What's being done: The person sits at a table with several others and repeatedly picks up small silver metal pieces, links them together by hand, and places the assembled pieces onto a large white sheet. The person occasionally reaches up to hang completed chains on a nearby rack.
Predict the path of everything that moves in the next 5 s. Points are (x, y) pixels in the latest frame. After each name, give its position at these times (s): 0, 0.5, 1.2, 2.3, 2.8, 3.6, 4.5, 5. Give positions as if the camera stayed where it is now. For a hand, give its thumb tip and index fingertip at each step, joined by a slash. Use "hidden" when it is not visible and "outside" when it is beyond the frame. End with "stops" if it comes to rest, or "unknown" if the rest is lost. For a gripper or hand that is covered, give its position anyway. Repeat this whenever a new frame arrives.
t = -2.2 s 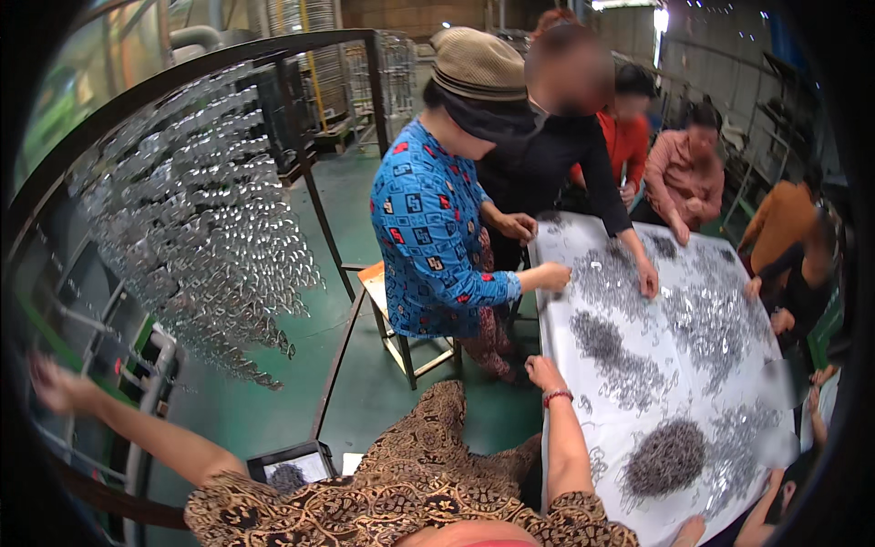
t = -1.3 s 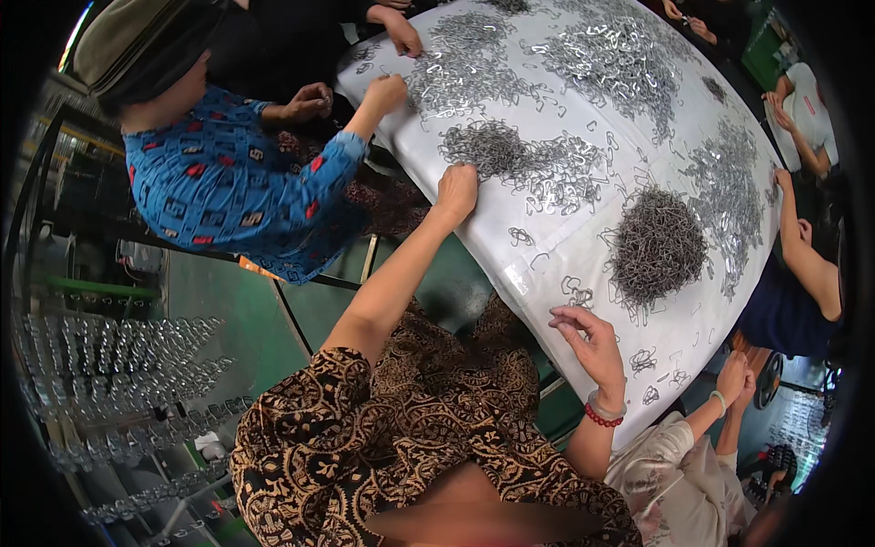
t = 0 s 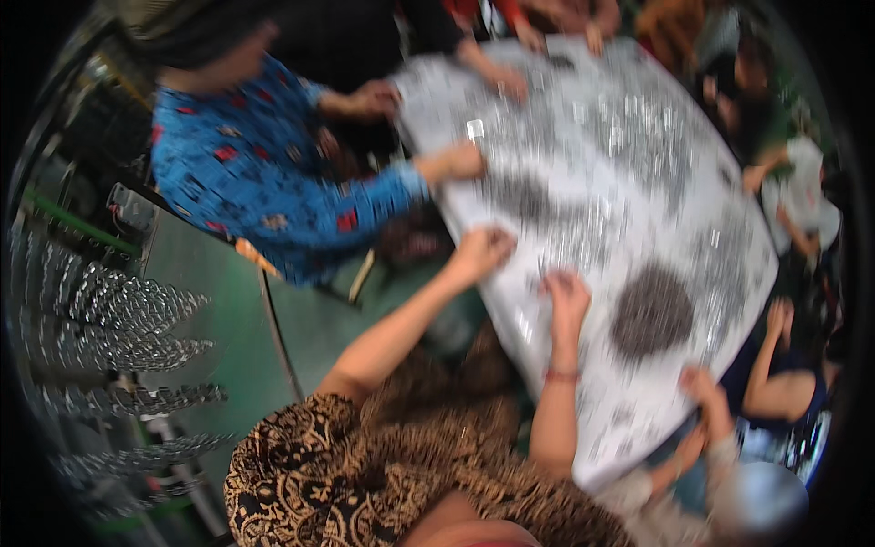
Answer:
small chain of silver hooks and links: hidden (508, 292) (495, 279) (492, 311) (478, 332) (461, 331) (508, 312) (495, 312)
left hand: (511, 243)/(508, 245) (507, 277)/(509, 275) (483, 281)/(488, 277) (469, 322)/(474, 313) (510, 251)/(505, 248) (515, 236)/(509, 230) (496, 296)/(495, 291) (489, 299)/(490, 295)
right hand: (548, 275)/(549, 271) (511, 296)/(513, 295) (550, 283)/(543, 270) (492, 317)/(507, 312) (482, 338)/(496, 333) (464, 339)/(477, 332) (507, 312)/(522, 308) (505, 317)/(512, 308)

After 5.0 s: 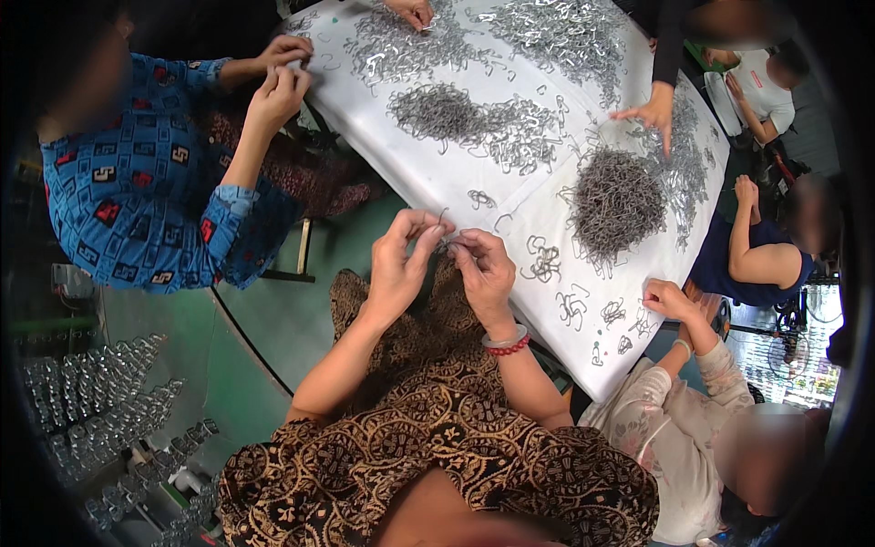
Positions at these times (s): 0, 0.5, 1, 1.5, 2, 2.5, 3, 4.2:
small chain of silver hooks and links: (447, 239) (420, 234) (407, 250) (398, 259) (400, 249) (396, 253) (395, 250) (403, 248)
left hand: (437, 227)/(436, 222) (414, 228)/(414, 225) (402, 250)/(401, 245) (396, 260)/(393, 258) (394, 250)/(393, 247) (388, 253)/(387, 250) (387, 252)/(386, 249) (395, 251)/(394, 247)
right hand: (460, 242)/(465, 231) (528, 175)/(523, 166) (541, 172)/(536, 168) (509, 152)/(513, 139) (518, 140)/(514, 130) (518, 132)/(517, 124) (524, 133)/(521, 124) (543, 149)/(543, 132)

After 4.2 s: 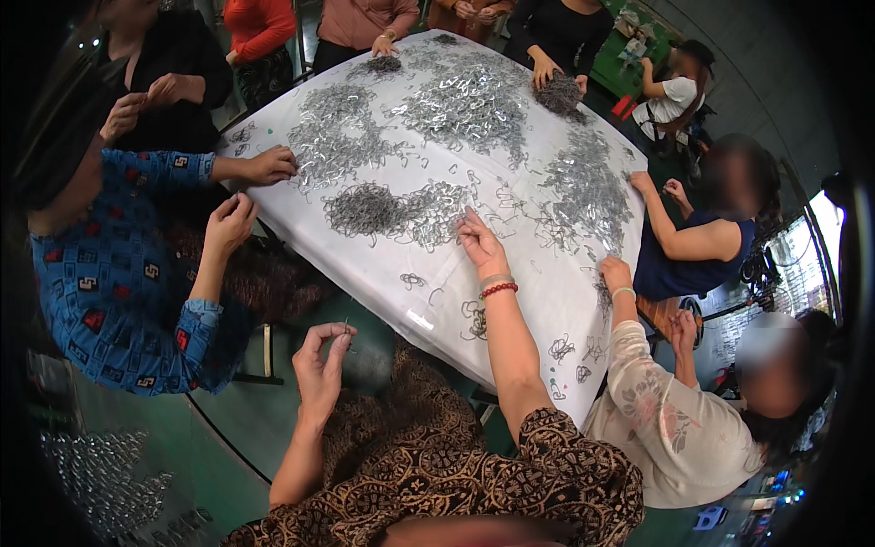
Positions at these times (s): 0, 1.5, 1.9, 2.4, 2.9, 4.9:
small chain of silver hooks and links: (349, 331) (351, 336) (351, 332) (342, 329) (342, 332) (368, 354)
left hand: (342, 334)/(341, 332) (347, 344)/(345, 339) (347, 341)/(345, 337) (338, 339)/(334, 334) (339, 342)/(335, 337) (389, 249)/(389, 245)
right hand: (464, 222)/(462, 207) (464, 241)/(456, 228) (464, 238)/(456, 226) (460, 238)/(448, 230) (460, 245)/(447, 239) (377, 358)/(376, 321)

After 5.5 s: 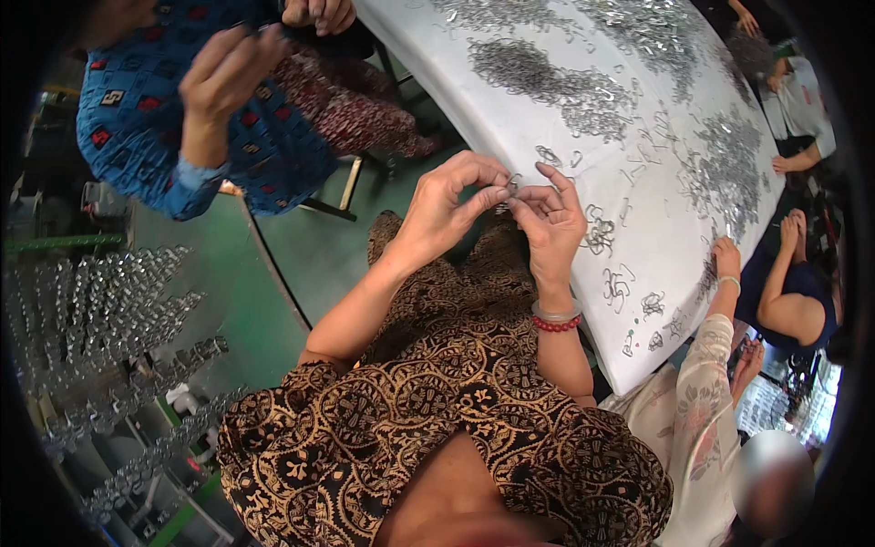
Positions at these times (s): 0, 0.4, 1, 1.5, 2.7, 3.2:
small chain of silver hooks and links: (511, 189) (516, 196) (484, 201) (513, 187) (488, 197) (491, 208)
left hand: (501, 193)/(500, 187) (496, 188)/(502, 184) (475, 190)/(475, 191) (492, 200)/(497, 191) (489, 81)/(489, 73) (483, 169)/(481, 159)
right hand: (514, 200)/(535, 165) (534, 202)/(541, 174) (579, 167)/(573, 143) (522, 189)/(553, 138) (493, 204)/(509, 169) (498, 204)/(519, 169)

